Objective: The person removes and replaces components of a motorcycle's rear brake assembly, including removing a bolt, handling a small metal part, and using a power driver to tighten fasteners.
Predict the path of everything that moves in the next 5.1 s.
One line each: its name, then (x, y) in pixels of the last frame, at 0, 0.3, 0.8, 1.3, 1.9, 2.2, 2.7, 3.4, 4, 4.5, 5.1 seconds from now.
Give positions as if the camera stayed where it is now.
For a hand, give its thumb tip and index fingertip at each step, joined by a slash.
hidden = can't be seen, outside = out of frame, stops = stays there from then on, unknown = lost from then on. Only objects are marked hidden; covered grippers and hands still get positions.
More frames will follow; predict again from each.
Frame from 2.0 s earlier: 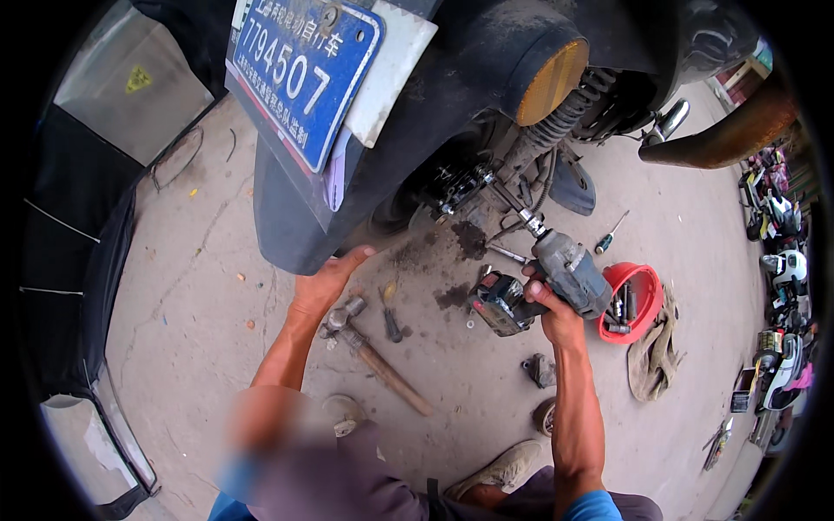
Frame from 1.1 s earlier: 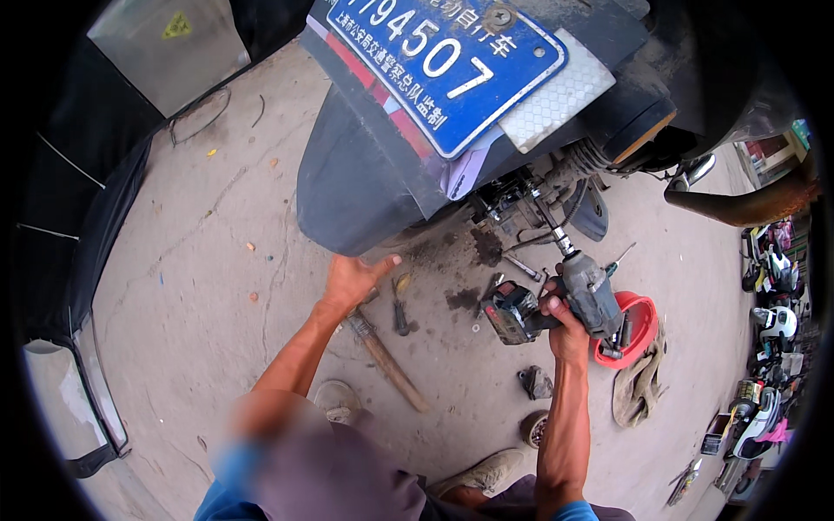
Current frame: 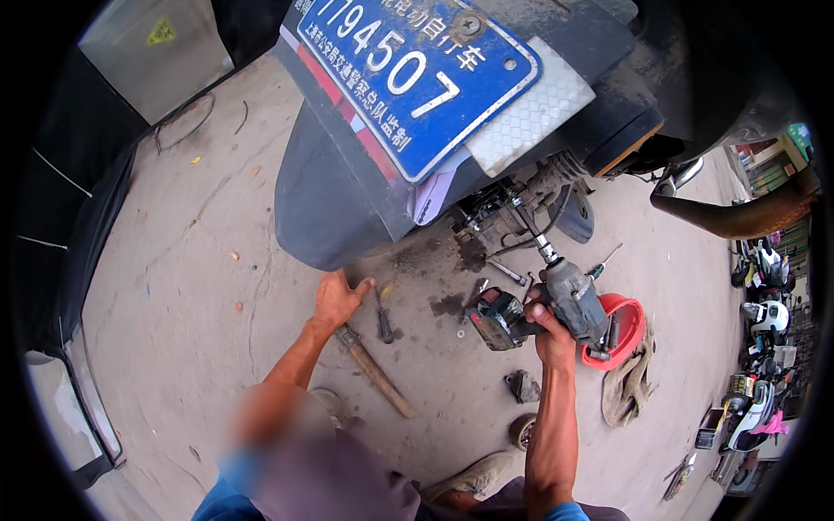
scooter wheel with black tire: (405, 237) (398, 230) (386, 216) (383, 216) (359, 204) (383, 184) (403, 197) (366, 211) (362, 211) (367, 221) hidden
left hand: (374, 283)/(347, 253) (378, 276)/(347, 242) (388, 253)/(349, 216) (377, 247)/(338, 213) (384, 221)/(328, 196) (403, 212)/(344, 172) (381, 261)/(346, 229) (384, 240)/(324, 199) (378, 234)/(326, 198) (382, 230)/(327, 185) (379, 262)/(372, 242)
right hand: (533, 308)/(544, 276) (539, 306)/(550, 272) (564, 306)/(569, 270) (563, 298)/(564, 272) (570, 300)/(570, 277) (567, 301)/(569, 277) (565, 304)/(565, 273) (571, 302)/(571, 277) (569, 297)/(567, 278) (563, 307)/(568, 277) (549, 311)/(558, 283)

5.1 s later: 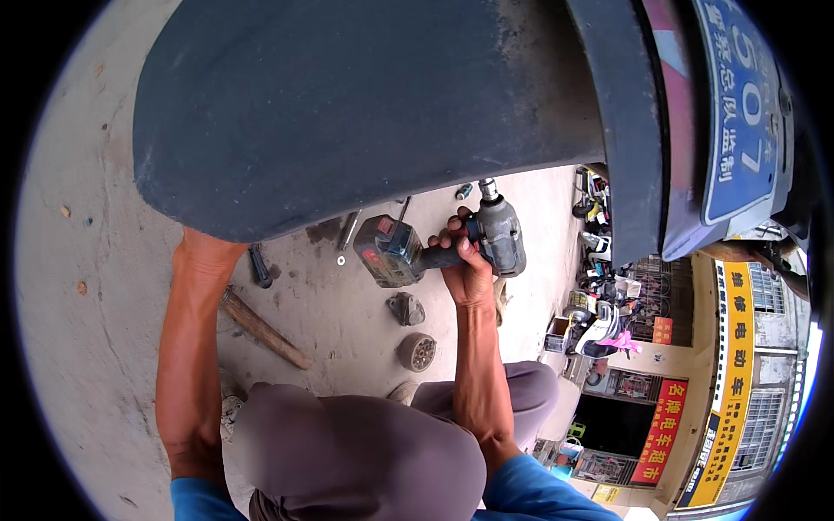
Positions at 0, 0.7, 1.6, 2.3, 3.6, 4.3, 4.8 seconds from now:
cordless impact driver: (450, 247) (455, 253) (453, 252) (485, 241) (426, 294) (418, 302) (416, 291)
scooter wheel with black tire: hidden hidden hidden (366, 101) hidden (226, 150) (226, 150)
left hand: (263, 189)/(258, 161) (254, 194)/(239, 175) (260, 170)/(247, 147) (271, 167)/(211, 110) (414, 171)/(422, 172) (440, 165)/(440, 168) (400, 195)/(401, 197)
right hand: (462, 244)/(463, 212) (457, 240)/(457, 209) (453, 239)/(452, 206) (436, 235)/(447, 212) (432, 284)/(432, 241) (439, 287)/(436, 245) (446, 278)/(446, 237)

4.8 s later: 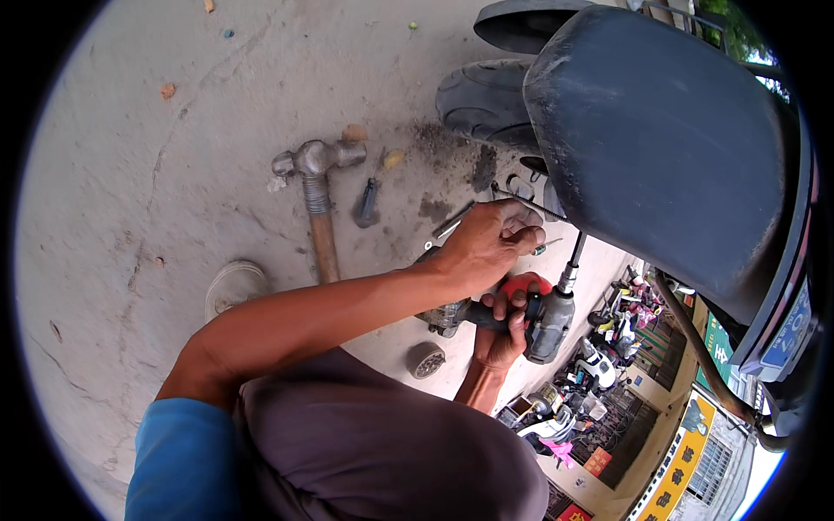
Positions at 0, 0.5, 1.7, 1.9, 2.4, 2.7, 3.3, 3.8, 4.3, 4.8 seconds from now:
cordless impact driver: (502, 317) (494, 305) (428, 293) (427, 281) (420, 282) (427, 286) stops
dark L-shaped socket wrench: (494, 208) (494, 208) (494, 208) (494, 208) (494, 208) (494, 208) (494, 208) (494, 202) (479, 218) (487, 280)
coil-wrapped brake hose: (537, 206) (537, 206) (537, 206) (537, 206) (537, 206) (537, 206) (537, 206) (537, 206) (557, 199) (589, 241)
scooter wheel with black tire: (493, 104) (493, 104) (590, 130) (553, 123) (553, 123) (595, 163) (614, 178) (628, 191) stops
left hand: (542, 235)/(536, 236) (486, 176)/(436, 114) (534, 131)/(544, 58) (410, 118)/(413, 77) (425, 147)/(422, 77) (543, 166)/(558, 43) (423, 159)/(408, 96) (418, 215)/(415, 185) (445, 204)/(449, 186) (479, 247)/(472, 242)
right hand: (520, 319)/(534, 286) (515, 315)/(532, 282) (464, 274)/(455, 252) (454, 263)/(450, 250) (443, 262)/(438, 262) (438, 287)/(437, 294) (498, 300)/(508, 290) (498, 226)/(508, 225) (522, 200)/(509, 199) (536, 260)/(521, 246)

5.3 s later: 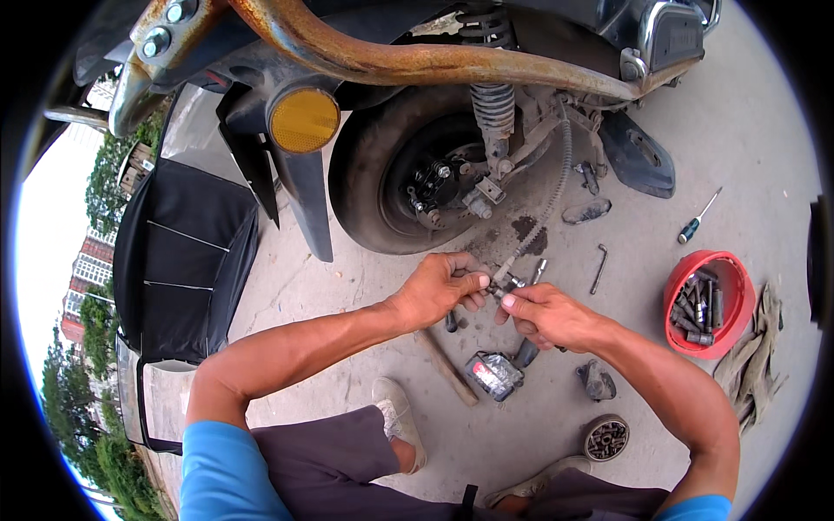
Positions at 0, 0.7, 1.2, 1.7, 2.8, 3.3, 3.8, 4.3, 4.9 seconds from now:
dark L-shaped socket wrench: (511, 300) (546, 319) (532, 304) (531, 297) (517, 287) (538, 304) (530, 269) (557, 249) (527, 256)
silver socket wrench: (538, 272) (538, 272) (538, 272) (538, 272) (538, 272) (538, 272) (538, 272) (538, 272) (527, 286)
coil-wrapped brake hose: (559, 189) (553, 204) (545, 218) (552, 217) (540, 187) (531, 200) (515, 196) (542, 183) (532, 168)
small metal banjo bolt: (490, 285) (480, 312) (467, 322) (489, 322) (448, 287) hidden hidden hidden (493, 227)
left hand: (487, 277)/(485, 284) (498, 284)/(499, 290) (506, 314)/(515, 292) (509, 302)/(519, 283) (444, 182)/(449, 162) (496, 268)/(472, 269) (499, 256)/(478, 280) (488, 318)/(487, 295) (519, 292)/(519, 282)
right hand: (503, 300)/(507, 326) (524, 304)/(530, 335) (528, 303)/(534, 334) (530, 305)/(543, 316) (514, 305)/(517, 310) (519, 299)/(517, 315) (529, 294)/(551, 288) (568, 259)/(567, 253) (549, 284)/(543, 270)

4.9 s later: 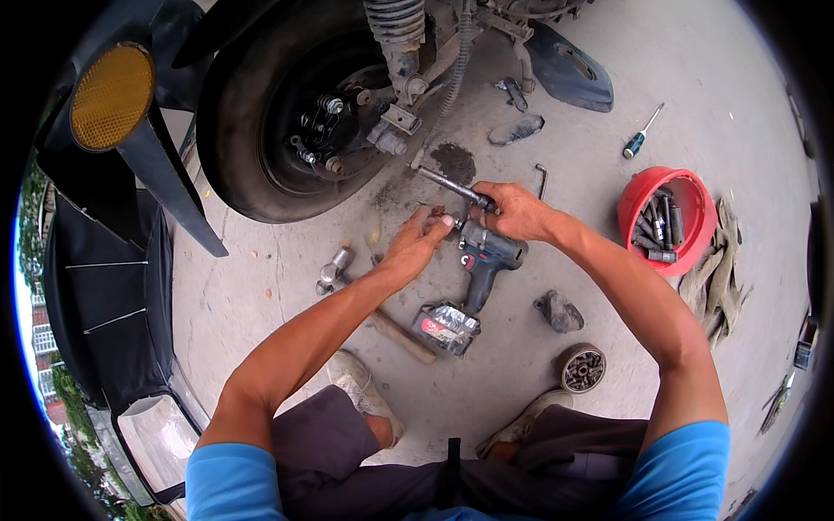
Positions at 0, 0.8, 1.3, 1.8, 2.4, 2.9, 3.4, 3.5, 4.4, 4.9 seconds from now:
dark L-shaped socket wrench: (455, 188) (459, 223) (426, 212) (438, 205) (504, 221) (530, 201) (446, 175) (451, 174) (499, 195) (478, 231)
silver socket wrench: (461, 221) (483, 203) (297, 259) (323, 237) (531, 218) hidden hidden hidden (537, 231) (537, 231)
coil-wrapped brake hose: (456, 83) (474, 71) (474, 71) (474, 71) (474, 71) (474, 71) (434, 84) (438, 79) (399, 76) (399, 76)
small metal banjo bolt: (414, 165) (359, 193) (359, 193) (359, 193) (359, 193) (359, 193) (364, 209) (370, 212) (360, 202) (402, 207)
left hand: (454, 231)/(451, 218) (470, 205)/(476, 214) (420, 212)/(465, 216) (429, 218)/(466, 225) (504, 222)/(514, 225) (384, 212)/(387, 189) (374, 212)/(363, 190) (386, 215)/(371, 189) (381, 201)/(380, 192) (410, 209)/(402, 207)
right hand: (487, 216)/(476, 201) (514, 206)/(512, 196) (486, 212)/(500, 183) (466, 241)/(489, 219) (553, 218)/(559, 204) (491, 224)/(494, 233) (396, 185)/(405, 216) (400, 191)/(410, 218) (468, 228)/(480, 218) (458, 260)/(467, 250)

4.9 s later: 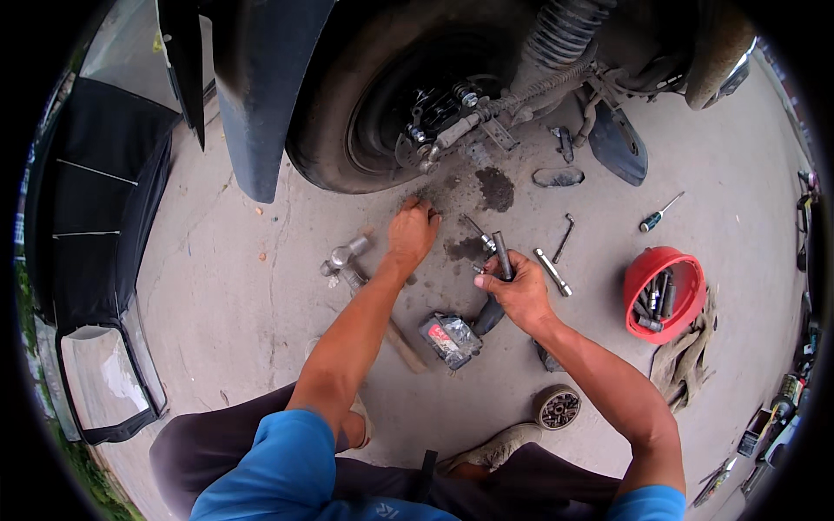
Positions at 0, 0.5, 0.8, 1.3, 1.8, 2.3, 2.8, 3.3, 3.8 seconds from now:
dark L-shaped socket wrench: (503, 258) (498, 265) (507, 208) (513, 100) (501, 135) (514, 148) (495, 131) (592, 259) (580, 287)
coil-wrapped brake hose: (515, 100) (515, 100) (515, 100) (473, 130) (545, 102) (545, 108) (537, 100) (526, 93) (526, 93)
small metal banjo bolt: (434, 214) (447, 240) (435, 228) (396, 191) (454, 173) (449, 166) hidden hidden hidden
left hand: (437, 217)/(430, 213) (445, 246)/(438, 240) (454, 267)/(452, 255) (396, 209)/(391, 203) (475, 177)/(474, 188) (458, 178)/(451, 178) (442, 166)/(426, 151) (460, 104)/(480, 90) (428, 93)/(471, 81)
right hand: (479, 280)/(489, 272) (477, 268)/(480, 271) (473, 210)/(465, 215) (506, 125)/(509, 140) (513, 135)/(508, 171) (506, 141)/(495, 170) (509, 149)/(514, 166) (584, 258)/(588, 245) (613, 310)/(608, 312)

